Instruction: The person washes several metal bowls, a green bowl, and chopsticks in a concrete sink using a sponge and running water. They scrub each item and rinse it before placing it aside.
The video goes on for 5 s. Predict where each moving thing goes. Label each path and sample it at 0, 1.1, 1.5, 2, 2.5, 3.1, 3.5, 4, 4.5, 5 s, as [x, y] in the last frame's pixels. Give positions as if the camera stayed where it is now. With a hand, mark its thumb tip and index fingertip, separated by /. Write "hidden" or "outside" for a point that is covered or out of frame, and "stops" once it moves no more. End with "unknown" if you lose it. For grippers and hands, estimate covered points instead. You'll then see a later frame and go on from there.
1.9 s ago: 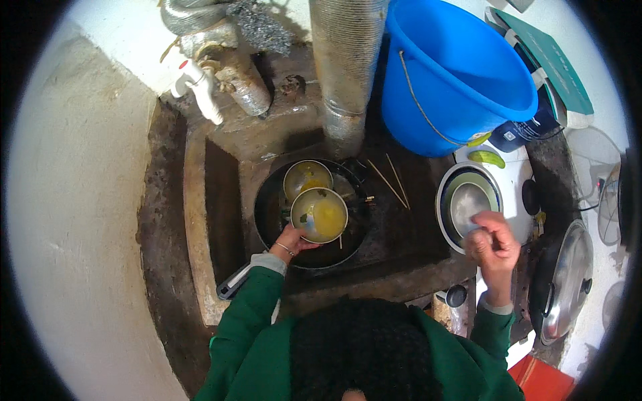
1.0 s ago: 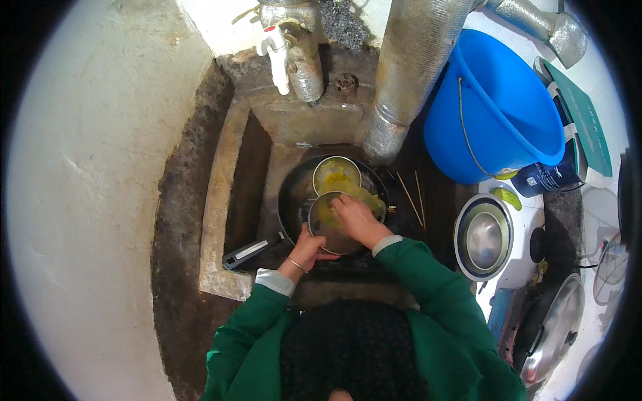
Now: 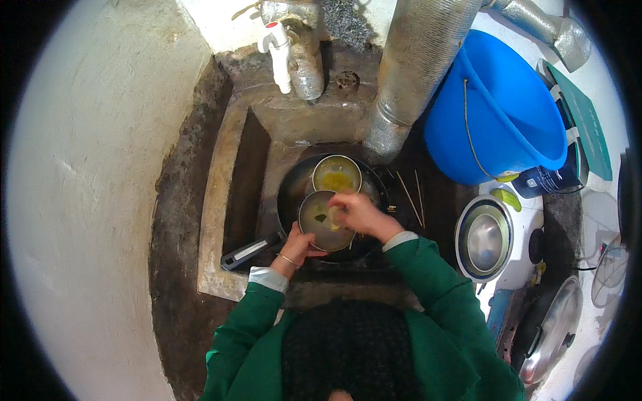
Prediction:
fluted steel bowl: [327, 221] [321, 205] [326, 207] [321, 217] [319, 221] [299, 215] [302, 215] [313, 208] [318, 212] [312, 209]
yellowish dishcloth: [335, 215] [329, 214] [326, 218] [332, 214] [325, 220] [341, 218] [356, 213] [313, 198] [343, 191] [336, 190]
left hand: [316, 238]/[311, 221] [312, 224]/[309, 210] [313, 228]/[310, 213] [304, 232]/[306, 216] [302, 228]/[303, 215] [288, 226]/[290, 219] [294, 228]/[293, 218] [319, 229]/[316, 210] [306, 224]/[301, 215] [305, 221]/[296, 211]
right hand: [336, 217]/[329, 207] [337, 240]/[325, 230] [330, 247]/[318, 235] [342, 244]/[329, 237] [341, 239]/[337, 233] [347, 225]/[338, 217] [351, 222]/[348, 216] [311, 222]/[308, 212] [348, 190]/[341, 183] [337, 199]/[335, 183]

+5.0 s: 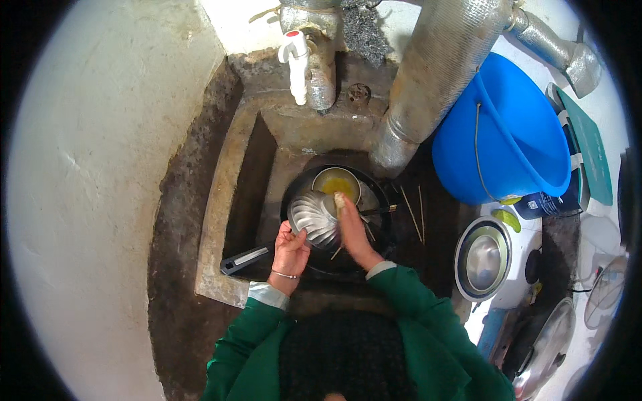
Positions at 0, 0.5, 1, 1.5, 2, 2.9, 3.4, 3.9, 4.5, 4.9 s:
fluted steel bowl: [315, 220] [331, 231] [333, 223] [311, 204] [330, 198] [319, 215] [323, 233] [329, 222] [311, 213] [361, 213]
yellowish dishcloth: [340, 203] [340, 203] [342, 203] [345, 202] [352, 208] [323, 234] [341, 234] [342, 228] [343, 220] [345, 229]
left hand: [307, 232]/[299, 221] [318, 253]/[314, 237] [326, 243]/[326, 224] [315, 222]/[318, 212] [305, 220]/[304, 210] [302, 235]/[299, 220] [300, 239]/[296, 216] [317, 244]/[321, 227] [288, 227]/[284, 205] [323, 214]/[335, 210]
right hand: [340, 211]/[339, 196] [345, 195]/[330, 199] [358, 205]/[341, 206] [339, 206]/[349, 192] [339, 208]/[336, 200] [328, 251]/[315, 244] [342, 244]/[335, 241] [362, 205]/[341, 204] [350, 213]/[338, 217] [397, 222]/[404, 206]

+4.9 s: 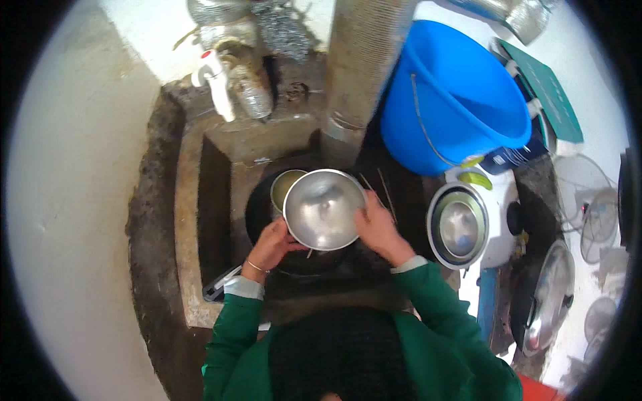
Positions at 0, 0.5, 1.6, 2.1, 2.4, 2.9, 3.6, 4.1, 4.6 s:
fluted steel bowl: [325, 210] [477, 236] [470, 226] stops
fluted steel bowl: [288, 188] [296, 194] [269, 172] [293, 218] [308, 222] [276, 216] [292, 231] [322, 255] [296, 209]
yellowish dishcloth: [316, 227] [321, 237] [309, 237] [328, 218] [310, 212] [320, 229] [320, 214] [308, 239] [300, 223]
left hand: [285, 221]/[297, 213] [287, 204]/[281, 204] [265, 198]/[276, 185] [288, 233]/[273, 222] [302, 241]/[289, 225] [267, 233]/[254, 210] [281, 243]/[270, 229] [302, 253]/[304, 228] [288, 234]/[269, 217]
right hand: [360, 211]/[365, 193] [494, 252]/[498, 241] [317, 249]/[305, 237] [326, 213]/[328, 207] [305, 229]/[299, 214] [325, 239]/[315, 234] [318, 211]/[318, 204] [304, 236]/[291, 231] [307, 211]/[305, 210]

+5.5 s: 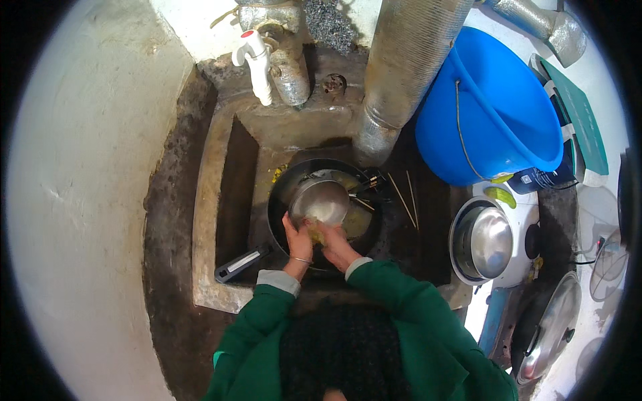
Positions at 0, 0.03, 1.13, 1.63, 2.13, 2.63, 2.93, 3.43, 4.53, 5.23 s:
fluted steel bowl: [320, 205] [321, 205] [322, 216] [314, 207] [321, 227] [315, 205] [302, 192] [319, 195] [318, 202] [440, 230]
yellowish dishcloth: [315, 231] [316, 232] [336, 197] [337, 200] [344, 202] [351, 204] [351, 207] [350, 214] [317, 231] [346, 226]
left hand: [308, 222]/[292, 208] [308, 221]/[291, 207] [316, 239]/[320, 219] [305, 228]/[304, 210] [312, 247]/[317, 230] [303, 221]/[309, 207] [305, 209]/[313, 200] [288, 213]/[302, 205] [302, 225]/[295, 209] [335, 225]/[341, 209]
right hand: [321, 220]/[322, 215] [321, 222]/[321, 217] [334, 193]/[323, 187] [336, 192]/[328, 180] [317, 203]/[307, 195] [354, 183]/[339, 178] [310, 213]/[313, 190] [347, 190]/[337, 185] [319, 243]/[307, 232] [476, 239]/[489, 213]

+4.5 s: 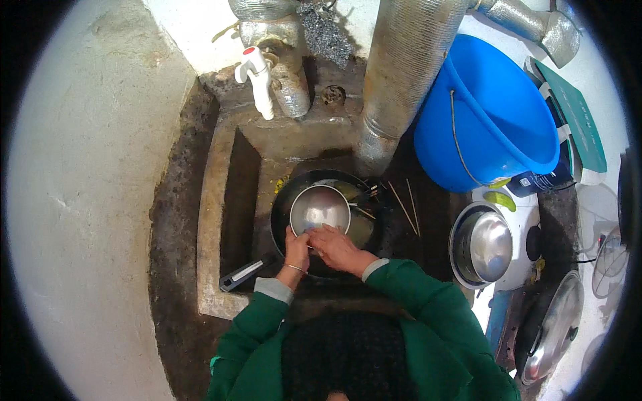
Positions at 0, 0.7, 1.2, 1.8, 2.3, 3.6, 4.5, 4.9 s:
fluted steel bowl: [320, 213] [439, 236] [504, 260] [498, 248] stops
yellowish dishcloth: [319, 241] [347, 235] [347, 235] [337, 252] [332, 252] [331, 215] [345, 215] [331, 220]
black ladle with metal handle: hidden [341, 203] [339, 206] [332, 247] [319, 255] [315, 244] [308, 231] [320, 243]
left hand: [305, 235]/[297, 220] [336, 234]/[342, 218] [327, 216]/[333, 198] [312, 242]/[320, 237] [330, 233]/[329, 234] [314, 262]/[319, 252] [305, 264]/[296, 234] [304, 271]/[305, 235]
right hand: [321, 252]/[309, 241] [475, 243]/[486, 217] [527, 271]/[529, 266] [358, 261]/[360, 250] [327, 259]/[326, 260] [327, 219]/[328, 209] [345, 225]/[339, 217] [330, 236]/[324, 232]

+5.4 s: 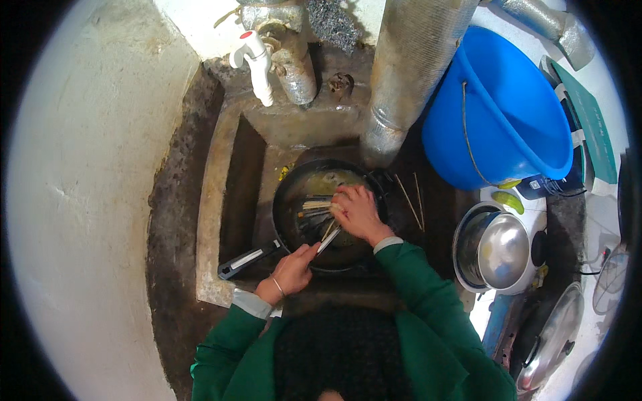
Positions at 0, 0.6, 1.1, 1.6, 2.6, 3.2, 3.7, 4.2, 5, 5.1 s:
yellowish dishcloth: [338, 207] [349, 205] [336, 212] [321, 219] [328, 199] [330, 211] [323, 223] [390, 232] [397, 245] [397, 245]
black ladle with metal handle: [327, 241] [319, 216] [335, 210] [299, 213] [319, 224] [324, 237] [316, 243] [315, 229] [405, 214] [405, 213]
bunch of chopsticks: [321, 206] [321, 206] [321, 206] [321, 206] [321, 206] [321, 206] [321, 206] [321, 206] [340, 189] [342, 187]
left hand: [307, 270]/[318, 243] [319, 251]/[314, 232] [325, 247]/[320, 231] [286, 199]/[301, 203] [317, 235]/[325, 239] [318, 250]/[330, 254] [307, 255]/[308, 243] [312, 256]/[315, 255] [329, 219]/[320, 191] [330, 226]/[322, 199]
right hand: [337, 209]/[337, 201] [342, 210]/[342, 197] [330, 206]/[326, 205] [331, 224]/[319, 209] [331, 206]/[331, 184] [343, 213]/[329, 203] [330, 222]/[321, 211] [387, 226]/[392, 224] [407, 226]/[412, 215] [407, 228]/[410, 216]

